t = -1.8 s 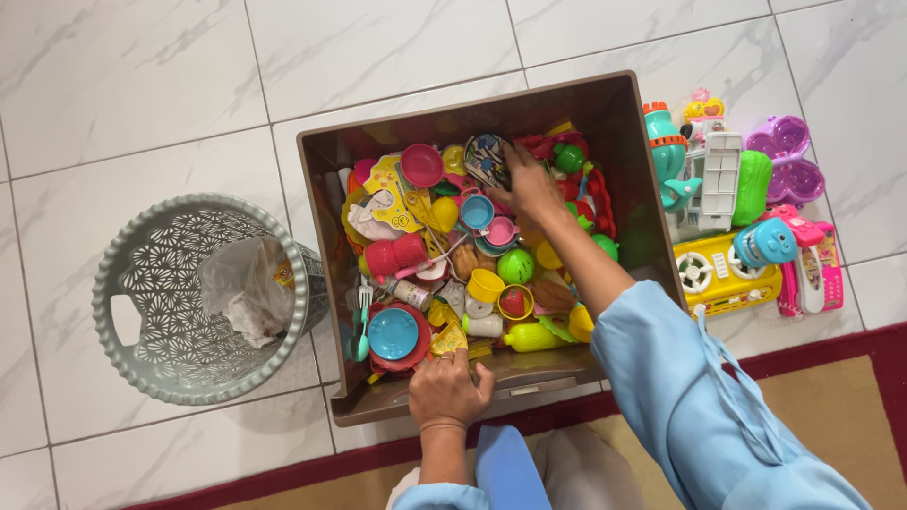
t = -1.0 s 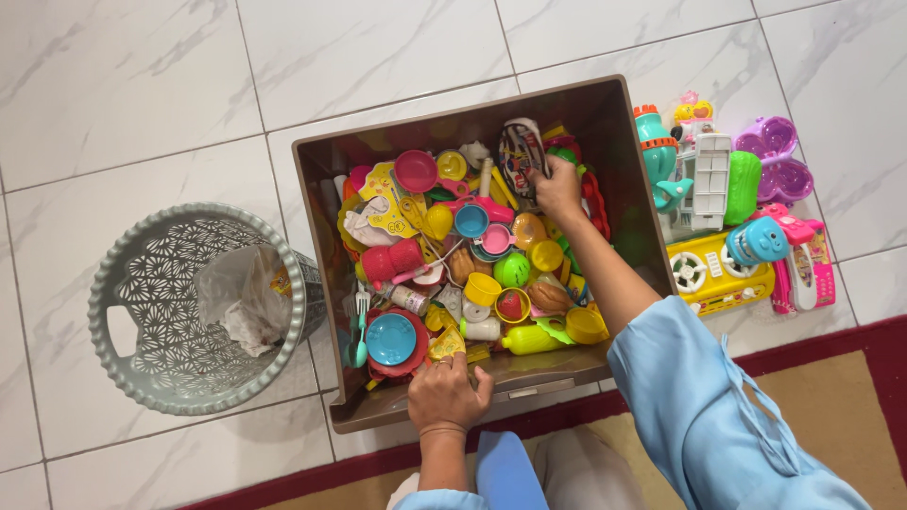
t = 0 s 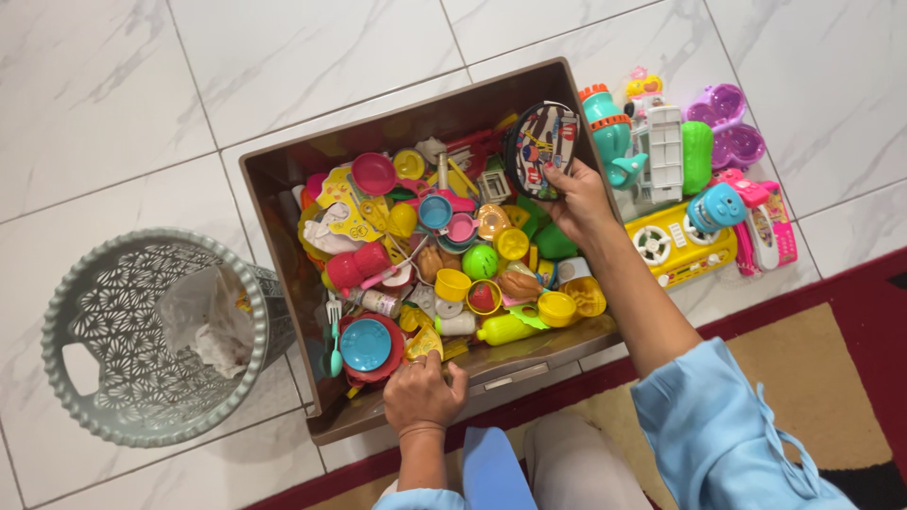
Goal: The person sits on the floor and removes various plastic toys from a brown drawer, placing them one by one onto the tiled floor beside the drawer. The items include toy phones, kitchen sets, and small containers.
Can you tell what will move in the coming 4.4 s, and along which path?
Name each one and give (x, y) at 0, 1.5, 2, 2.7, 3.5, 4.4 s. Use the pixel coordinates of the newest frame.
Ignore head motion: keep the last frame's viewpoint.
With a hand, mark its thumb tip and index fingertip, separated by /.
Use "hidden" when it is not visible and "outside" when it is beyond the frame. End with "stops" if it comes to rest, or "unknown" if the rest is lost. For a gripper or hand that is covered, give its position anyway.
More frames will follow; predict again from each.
patterned oval zip pouch: (543, 149) (740, 147) (731, 147) stops
stacked red and blue toy plates: (370, 347) (370, 347) (370, 347) (370, 347) (361, 340) (392, 301)
right hand: (549, 166)/(543, 155) (742, 160)/(756, 158) (750, 135)/(756, 129) (542, 144)/(540, 118) (387, 332)/(393, 326) (424, 293)/(423, 290)

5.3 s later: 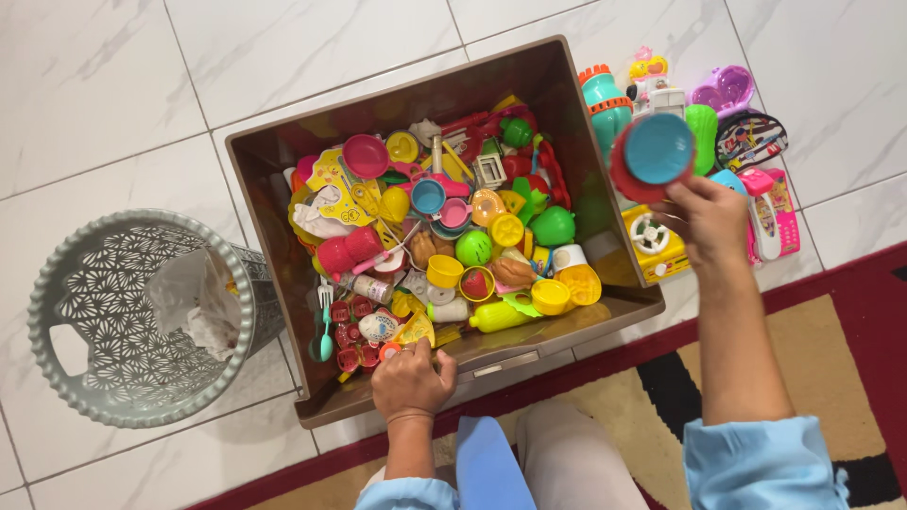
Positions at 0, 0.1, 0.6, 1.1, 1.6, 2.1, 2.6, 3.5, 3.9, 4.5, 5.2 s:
stacked red and blue toy plates: (653, 154) (680, 173) (674, 227) (655, 236) stops
orange toy cutting board: hidden hidden hidden hidden hidden hidden (285, 178) (304, 230) (323, 227) (359, 244) (400, 237)
yellow scalloped toy plate: hidden hidden hidden hidden hidden hidden hidden hidden (351, 221) (397, 259) (398, 215)
right hand: (669, 187)/(666, 181) (694, 201)/(692, 200) (684, 253)/(683, 251) (692, 260)/(687, 258) (734, 212)/(747, 208) (444, 147)/(434, 128) (297, 178)/(280, 166) (326, 197)/(322, 185) (358, 219)/(335, 201) (407, 261)/(380, 234) (425, 242)/(439, 223)

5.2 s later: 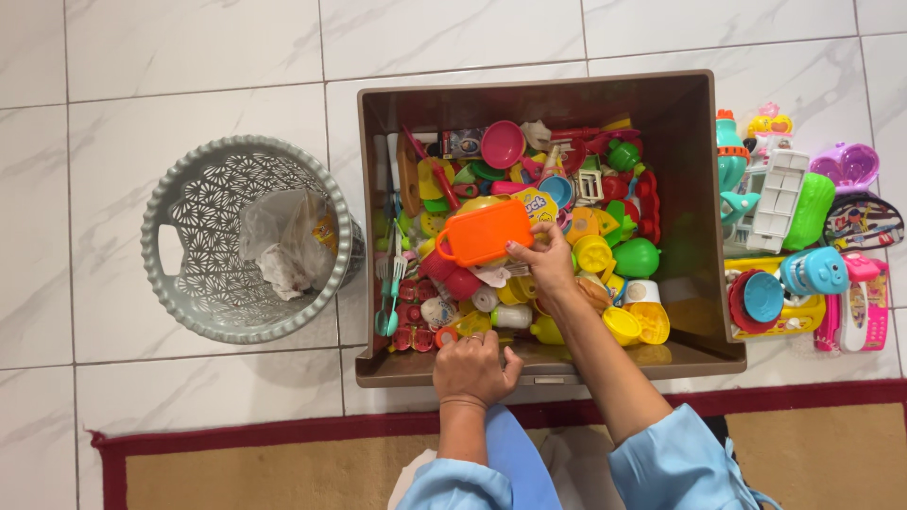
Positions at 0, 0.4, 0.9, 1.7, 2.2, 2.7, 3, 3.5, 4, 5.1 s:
orange toy cutting board: (486, 234) (566, 214) outside outside outside outside outside outside stops
yellow scalloped toy plate: (482, 213) (553, 184) (798, 265) (780, 323) (781, 313) stops
right hand: (511, 245)/(528, 231) (577, 237)/(584, 218) (873, 311)/(889, 292) (813, 319)/(839, 329) (862, 333)/(886, 344) (844, 352)/(861, 351) (878, 359)/(884, 351) (829, 344)/(840, 334) (897, 320)/outside (480, 243)/(487, 210)

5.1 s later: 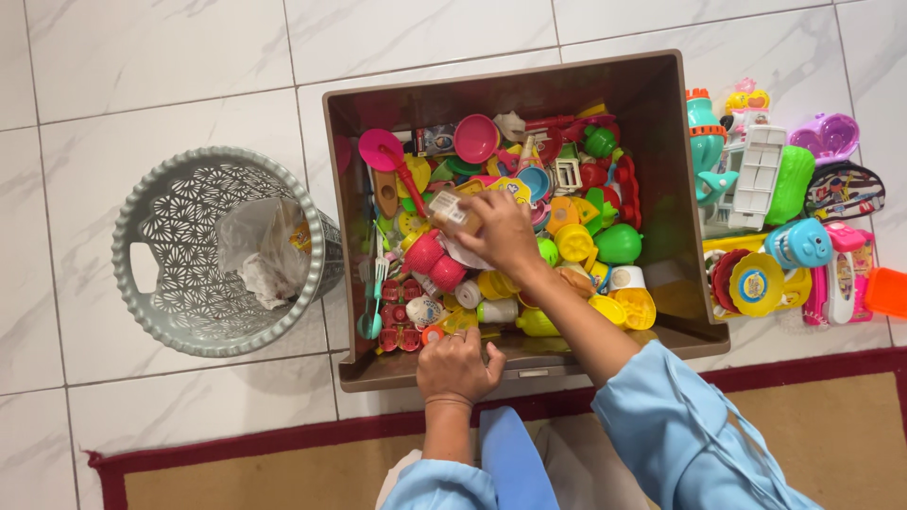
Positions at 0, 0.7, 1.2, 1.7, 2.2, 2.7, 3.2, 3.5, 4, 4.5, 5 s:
small clear plastic container: (455, 213) (490, 196) (580, 170) (828, 220) (783, 284) (777, 285) (772, 280) (757, 282) stops
bunch of duck label, card and paper: (509, 194) (509, 194) (509, 194) (509, 194) (509, 194) (509, 194) (509, 194) (509, 194) (509, 194) (469, 218) (459, 216)
right hand: (459, 236)/(464, 202) (525, 194)/(489, 203) (619, 183)/(573, 182) (854, 241)/(808, 224) (821, 299)/(776, 291) (820, 302)/(788, 310) (812, 291)/(776, 306) (816, 288)/(791, 305) (671, 202)/(685, 193) (464, 222)/(502, 174) (447, 232)/(495, 176)

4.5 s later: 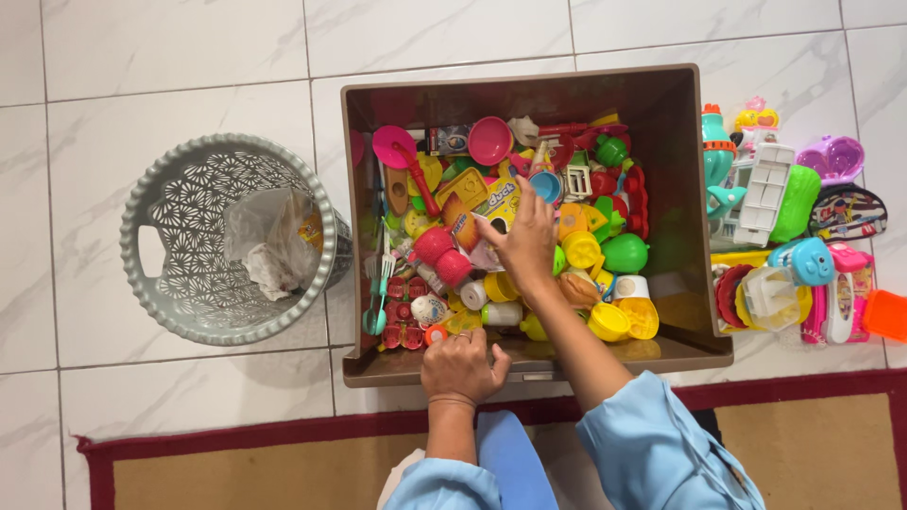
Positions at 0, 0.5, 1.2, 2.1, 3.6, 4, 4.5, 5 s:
bunch of duck label, card and paper: (488, 217) (477, 214) (495, 142) (438, 150) (798, 242) (732, 277) (723, 254) (727, 254)
right hand: (478, 222)/(520, 176) (460, 230)/(513, 178) (505, 151)/(509, 145) (444, 150)/(446, 153) (806, 250)/(846, 229) (735, 276)/(745, 268) (708, 264)/(721, 252) (729, 195)/(753, 177)

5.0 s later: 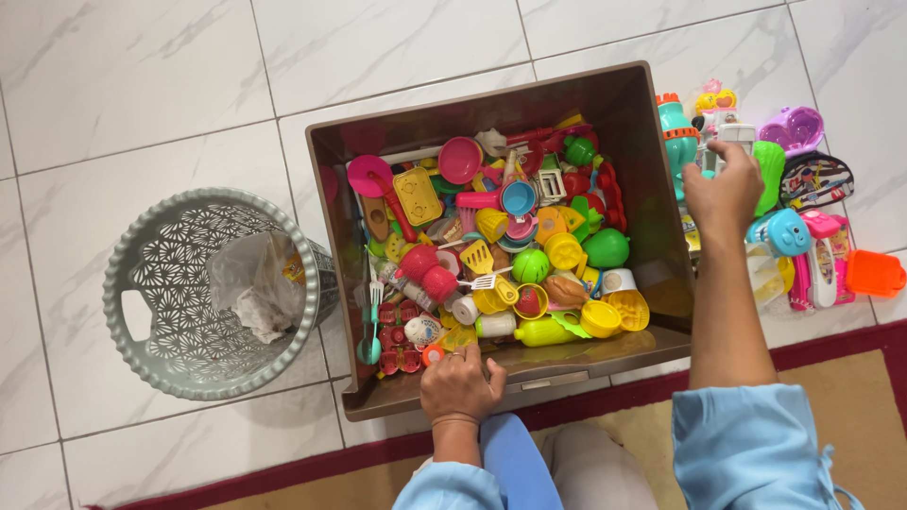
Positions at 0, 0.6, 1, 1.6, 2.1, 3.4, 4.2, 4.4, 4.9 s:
pink toy brush with white handle: (480, 198) (480, 198) (480, 198) (491, 199) (501, 162) (690, 66) (811, 138) (805, 142) (803, 140)
right hand: (693, 168)/(713, 147) (596, 160)/(602, 141) (556, 168)/(558, 146) (523, 169)/(514, 157) (556, 159)/(555, 150) (718, 140)/(720, 135) (826, 166)/(826, 163) (821, 172)/(824, 164) (829, 167)/(817, 166)

